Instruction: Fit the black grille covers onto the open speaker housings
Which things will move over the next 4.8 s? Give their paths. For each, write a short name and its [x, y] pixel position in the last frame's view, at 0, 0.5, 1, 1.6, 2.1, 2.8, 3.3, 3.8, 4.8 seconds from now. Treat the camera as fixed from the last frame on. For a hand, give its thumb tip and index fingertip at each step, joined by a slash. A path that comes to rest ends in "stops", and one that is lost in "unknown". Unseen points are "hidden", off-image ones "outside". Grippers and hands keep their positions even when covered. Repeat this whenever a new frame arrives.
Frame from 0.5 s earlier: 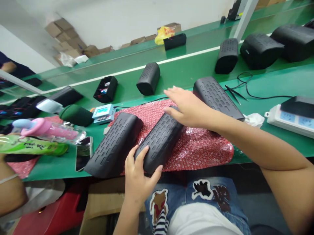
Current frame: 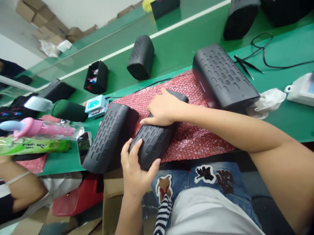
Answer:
black Merkury speaker shell: [160, 131] [158, 130] [158, 132] [158, 127] [170, 154] [183, 139] [183, 140] [181, 136] [185, 135]
black Merkury speaker shell: [110, 138] [110, 138] [110, 138] [110, 138] [110, 138] [137, 152] [152, 153] [151, 149] [151, 145]
left hand: [155, 157]/[141, 141] [155, 158]/[141, 140] [155, 159]/[142, 141] [159, 143]/[148, 113] [133, 171]/[124, 129] [126, 153]/[129, 138] [142, 148]/[140, 139] [145, 143]/[137, 135] [146, 146]/[138, 137]
right hand: [138, 123]/[153, 115] [140, 122]/[152, 116] [142, 124]/[139, 107] [176, 127]/[178, 126] [183, 157]/[171, 138] [185, 133]/[180, 120] [180, 140]/[183, 118] [181, 136]/[188, 114] [185, 136]/[194, 118]

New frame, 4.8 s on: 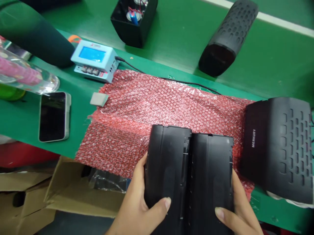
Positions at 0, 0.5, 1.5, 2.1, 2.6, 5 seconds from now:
left hand: [169, 195]/[150, 154] [170, 192]/[147, 154] [173, 189]/[153, 154] [173, 191]/[153, 154] [169, 188]/[153, 155] unknown
right hand: [219, 200]/[225, 167] [216, 204]/[225, 161] [217, 203]/[228, 161] stops

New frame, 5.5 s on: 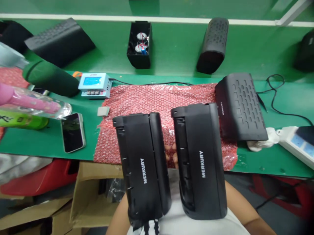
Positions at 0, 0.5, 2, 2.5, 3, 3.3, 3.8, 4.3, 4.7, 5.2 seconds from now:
black Merkury speaker shell: hidden [199, 134] hidden hidden [186, 166] [182, 167] [184, 160] [184, 159] [170, 158] [170, 157]
black Merkury speaker shell: hidden [98, 133] [113, 144] stops
small grey and green sponge block: [104, 111] [104, 111] [104, 111] [104, 111] [104, 111] [104, 111] [102, 113] [97, 107] [206, 165] [198, 174]

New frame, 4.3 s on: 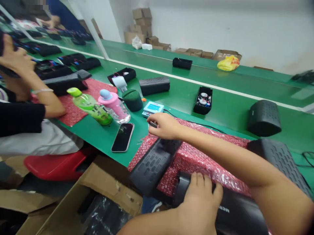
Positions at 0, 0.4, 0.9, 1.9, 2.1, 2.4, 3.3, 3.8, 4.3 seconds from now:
black Merkury speaker shell: [220, 206] [206, 196] stops
small grey and green sponge block: [154, 124] [256, 220] [238, 229] [232, 220] [232, 217] [227, 219] [227, 217] [234, 221] [236, 223]
left hand: [216, 226]/[217, 183] [228, 221]/[229, 190] [214, 204]/[214, 176] [213, 201]/[213, 175] [214, 201]/[213, 175] [214, 200]/[213, 175] [214, 199]/[213, 175] [215, 200]/[213, 175] [213, 198]/[213, 175]
right hand: [152, 129]/[150, 126] [264, 228]/[259, 215] outside/[240, 226] [254, 234]/[237, 229] [257, 231]/[237, 224] [252, 233]/[232, 221] [245, 228]/[232, 214] [244, 230]/[232, 217] [241, 228]/[233, 220]

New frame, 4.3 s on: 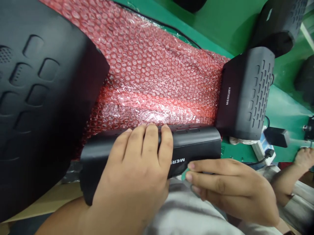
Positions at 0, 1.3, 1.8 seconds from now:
small grey and green sponge block: [187, 176] [217, 172] [207, 169]
right hand: [192, 188]/[184, 183] [219, 183]/[214, 182] [200, 178]/[202, 168]

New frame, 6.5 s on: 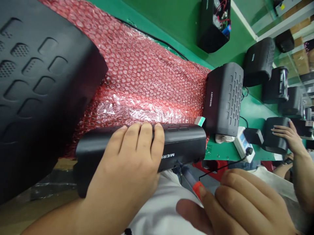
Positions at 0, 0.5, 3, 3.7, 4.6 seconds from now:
white wiping cloth: [224, 138] [224, 138] [223, 181] [181, 172] [168, 164]

